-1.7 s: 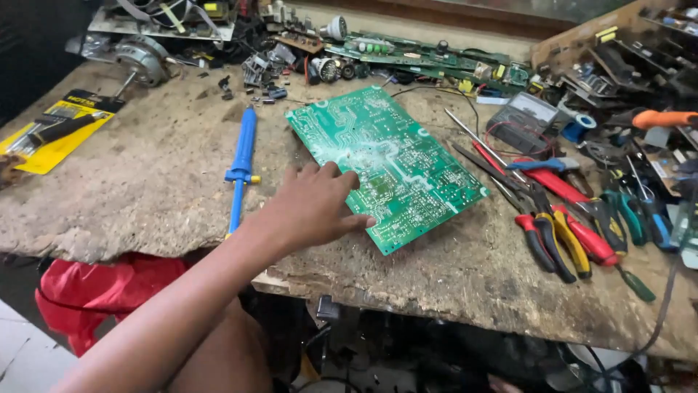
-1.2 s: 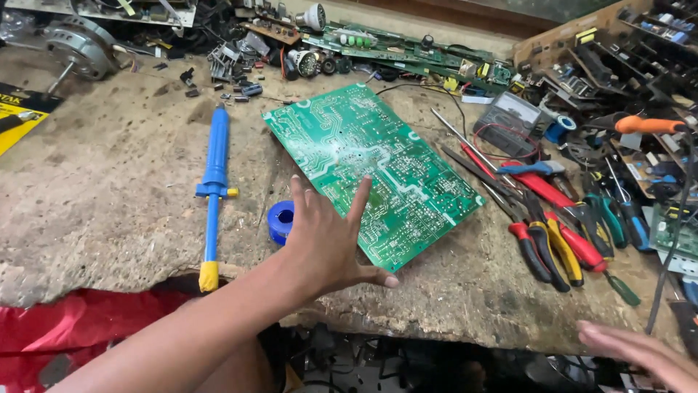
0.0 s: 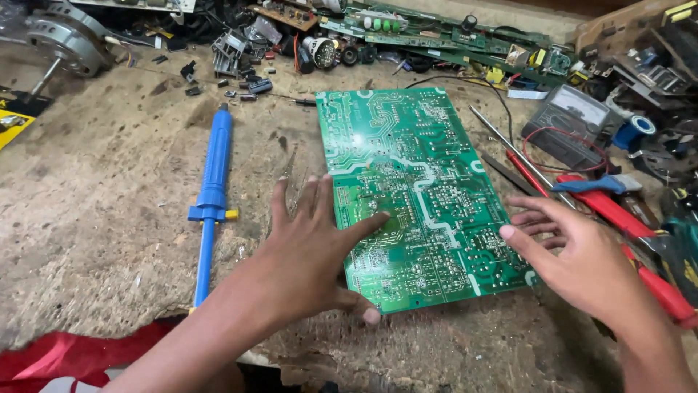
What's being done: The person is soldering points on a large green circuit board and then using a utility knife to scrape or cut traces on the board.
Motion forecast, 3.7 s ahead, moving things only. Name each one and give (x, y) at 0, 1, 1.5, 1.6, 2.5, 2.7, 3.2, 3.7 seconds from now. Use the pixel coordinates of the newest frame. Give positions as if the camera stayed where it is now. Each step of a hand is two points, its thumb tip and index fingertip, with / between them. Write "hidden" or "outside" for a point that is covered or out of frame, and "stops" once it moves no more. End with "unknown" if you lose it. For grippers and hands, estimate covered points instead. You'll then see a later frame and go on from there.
left hand: (373, 328)/(395, 212) (389, 218)/(372, 218) (389, 225)/(375, 222) (392, 229)/(380, 228) (388, 228)/(379, 222) (389, 231)/(380, 222) stops
right hand: (506, 233)/(508, 207) (594, 250)/(607, 225) (572, 237)/(585, 206) (522, 242)/(521, 211) (401, 233)/(402, 225) (409, 230)/(411, 225) (401, 236)/(403, 225) (405, 232)/(406, 229)

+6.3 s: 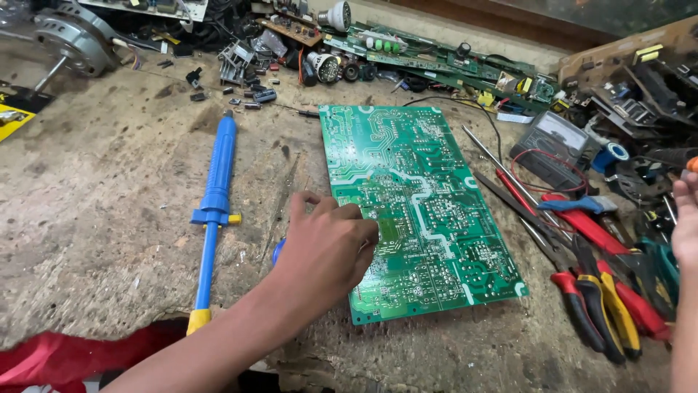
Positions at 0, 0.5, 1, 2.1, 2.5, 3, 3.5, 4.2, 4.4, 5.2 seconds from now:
orange-handled soldering iron: (693, 165) hidden hidden (505, 256) (504, 256) (503, 257) (503, 259) (515, 258) (516, 257) (508, 259)

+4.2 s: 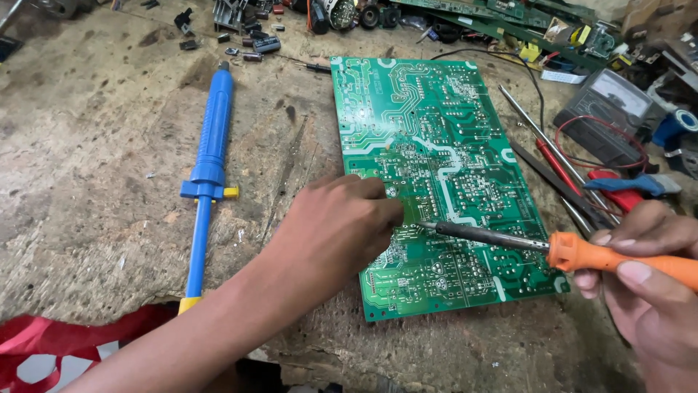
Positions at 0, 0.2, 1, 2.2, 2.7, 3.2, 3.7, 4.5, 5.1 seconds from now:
orange-handled soldering iron: (564, 251) (564, 250) (553, 252) (550, 252) (551, 254) (548, 253) (550, 253) (571, 249) (579, 249)
right hand: (629, 269)/(627, 252) (629, 268)/(626, 249) (620, 267)/(615, 250) (615, 268)/(610, 250) (618, 270)/(612, 250) (613, 270)/(610, 254) (613, 269)/(610, 254) (637, 265)/(626, 246) (649, 266)/(643, 251)

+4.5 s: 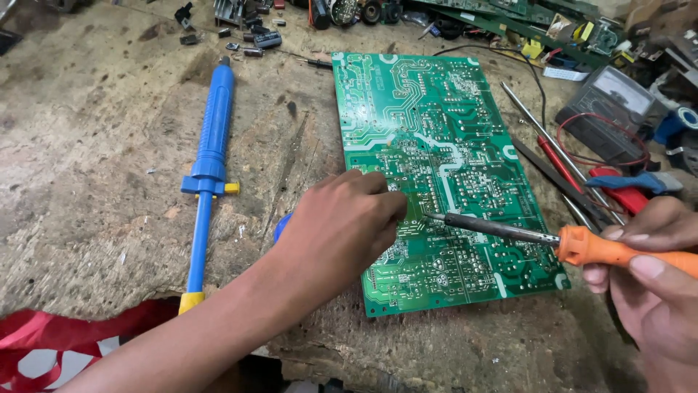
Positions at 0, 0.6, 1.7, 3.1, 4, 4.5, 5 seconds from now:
orange-handled soldering iron: (574, 246) (581, 246) (583, 247) (563, 249) (552, 252) stops
right hand: (639, 261)/(628, 242) (652, 262)/(646, 247) (648, 262)/(642, 245) (625, 267)/(620, 255) (618, 271)/(612, 258) (618, 269)/(612, 256) (622, 269)/(618, 258)

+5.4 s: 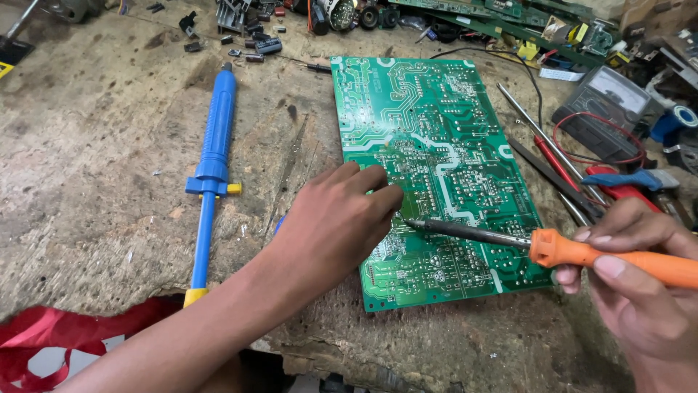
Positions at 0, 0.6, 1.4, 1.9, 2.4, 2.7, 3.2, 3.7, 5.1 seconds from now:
orange-handled soldering iron: (545, 247) (545, 246) (580, 242) (608, 233) (611, 231) (611, 230) (613, 230) (593, 235) (579, 238)
right hand: (606, 262)/(600, 249) (606, 261)/(603, 249) (648, 259)/(634, 237) (674, 255)/(661, 233) (680, 251)/(663, 231) (679, 253)/(671, 230) (685, 255)/(675, 230) (660, 254)/(652, 230) (648, 256)/(642, 241)

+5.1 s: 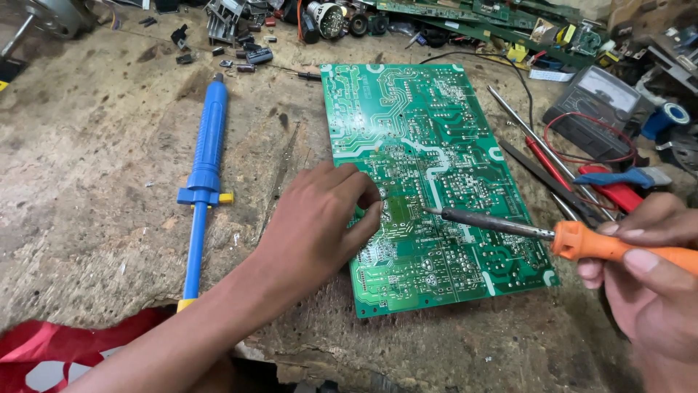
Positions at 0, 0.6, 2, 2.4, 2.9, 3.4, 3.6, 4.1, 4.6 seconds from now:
orange-handled soldering iron: (568, 239) (566, 237) (560, 242) (555, 246) (563, 257) stops
left hand: (381, 208)/(370, 209) (384, 211)/(372, 211) (407, 206)/(392, 205) stops
right hand: (636, 255)/(630, 241) (631, 249)/(618, 231) (620, 254)/(610, 237) (618, 264)/(610, 247) (619, 272)/(613, 255) (619, 280)/(594, 259) stops

